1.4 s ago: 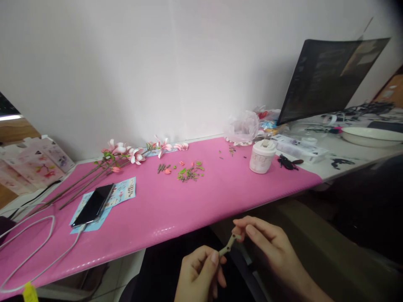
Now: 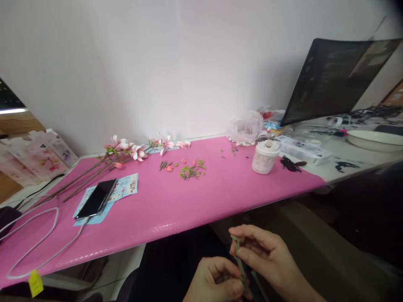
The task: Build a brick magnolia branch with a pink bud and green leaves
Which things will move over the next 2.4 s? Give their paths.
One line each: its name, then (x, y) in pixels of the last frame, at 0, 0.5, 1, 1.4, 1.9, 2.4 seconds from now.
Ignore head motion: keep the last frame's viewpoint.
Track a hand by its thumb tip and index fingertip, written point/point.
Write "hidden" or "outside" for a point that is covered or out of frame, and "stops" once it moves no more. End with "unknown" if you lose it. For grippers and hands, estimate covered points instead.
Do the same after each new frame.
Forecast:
gray-brown bent brick branch: (240, 263) (223, 240) (205, 195) (180, 180) stops
left hand: (244, 286)/(243, 284) (231, 259)/(228, 257) (204, 202)/(205, 204) (185, 178)/(185, 178) (183, 179)/(184, 177) (181, 178)/(180, 174)
right hand: (238, 249)/(231, 235) (226, 234)/(225, 228) (214, 190)/(215, 185) (203, 175)/(203, 180) (199, 172)/(201, 176) (204, 165)/(205, 169)

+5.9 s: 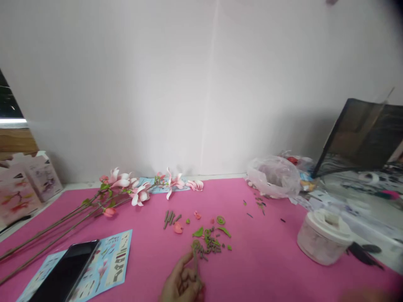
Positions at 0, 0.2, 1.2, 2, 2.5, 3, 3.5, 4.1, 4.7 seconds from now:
gray-brown bent brick branch: (196, 262) (190, 262) (191, 265) (193, 266) (192, 266) (192, 265) (193, 266) (197, 270) (198, 269)
left hand: (197, 280)/(195, 253) (194, 274)/(192, 251) (195, 275)/(187, 249) (196, 273)/(190, 249) (196, 275)/(190, 253) (197, 273)/(192, 252) (198, 274)/(194, 254) stops

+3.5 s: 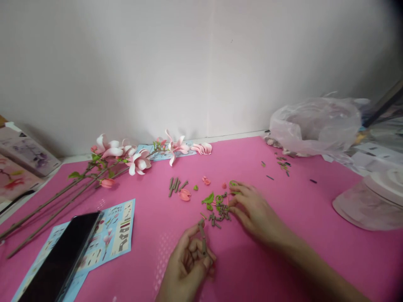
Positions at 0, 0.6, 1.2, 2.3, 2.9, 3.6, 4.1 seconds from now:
gray-brown bent brick branch: (204, 241) (210, 246) (210, 244) (211, 247) (212, 252) (212, 260) (209, 270)
small gray-brown connector peg: hidden (217, 223) (216, 223) (217, 230) (218, 234) (215, 239) (214, 241)
left hand: (211, 253)/(205, 226) (215, 260)/(207, 225) (214, 262)/(206, 224) (215, 260)/(210, 229) (213, 258)/(212, 231) (215, 258)/(218, 245) (211, 253)/(215, 253)
right hand: (233, 205)/(231, 210) (222, 221)/(218, 220) (221, 218)/(221, 226) (221, 226)/(219, 229) (222, 231)/(220, 234) (221, 234)/(221, 238) (220, 237)/(218, 238)

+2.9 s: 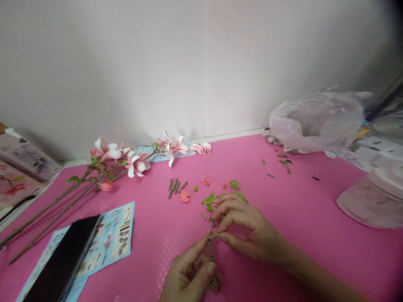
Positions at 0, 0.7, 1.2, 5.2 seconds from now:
gray-brown bent brick branch: (212, 254) (211, 263) (209, 273) hidden
left hand: (213, 261)/(212, 232) (214, 261)/(217, 247) (210, 256)/(215, 255) unknown
right hand: (221, 232)/(219, 236) (220, 235)/(220, 240) (219, 239)/(217, 240) (243, 192)/(236, 186)

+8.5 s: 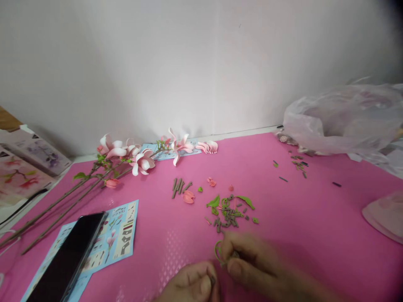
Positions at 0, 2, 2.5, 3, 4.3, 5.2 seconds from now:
gray-brown bent brick branch: hidden (211, 281) (205, 281) hidden (203, 273) hidden
right hand: (228, 263)/(231, 277) (225, 243)/(236, 275) (216, 260)/(232, 280) unknown

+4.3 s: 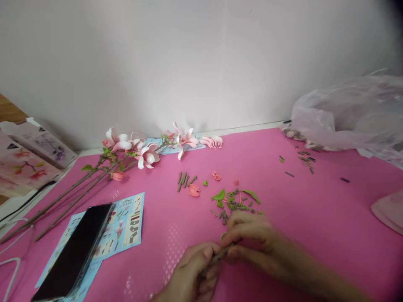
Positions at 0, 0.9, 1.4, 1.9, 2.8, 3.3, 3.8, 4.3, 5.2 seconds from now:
gray-brown bent brick branch: (212, 262) hidden hidden hidden (214, 238) (216, 237) (216, 234) (218, 241) (207, 247)
left hand: (214, 244)/(217, 265) (224, 262)/(227, 272) unknown
right hand: (226, 248)/(222, 253) (231, 264)/(223, 266) (238, 265)/(235, 265) (253, 216)/(251, 226) (228, 236)/(227, 241) (226, 236)/(224, 244) (225, 232)/(226, 244) (226, 242)/(229, 254) (245, 213)/(243, 216)

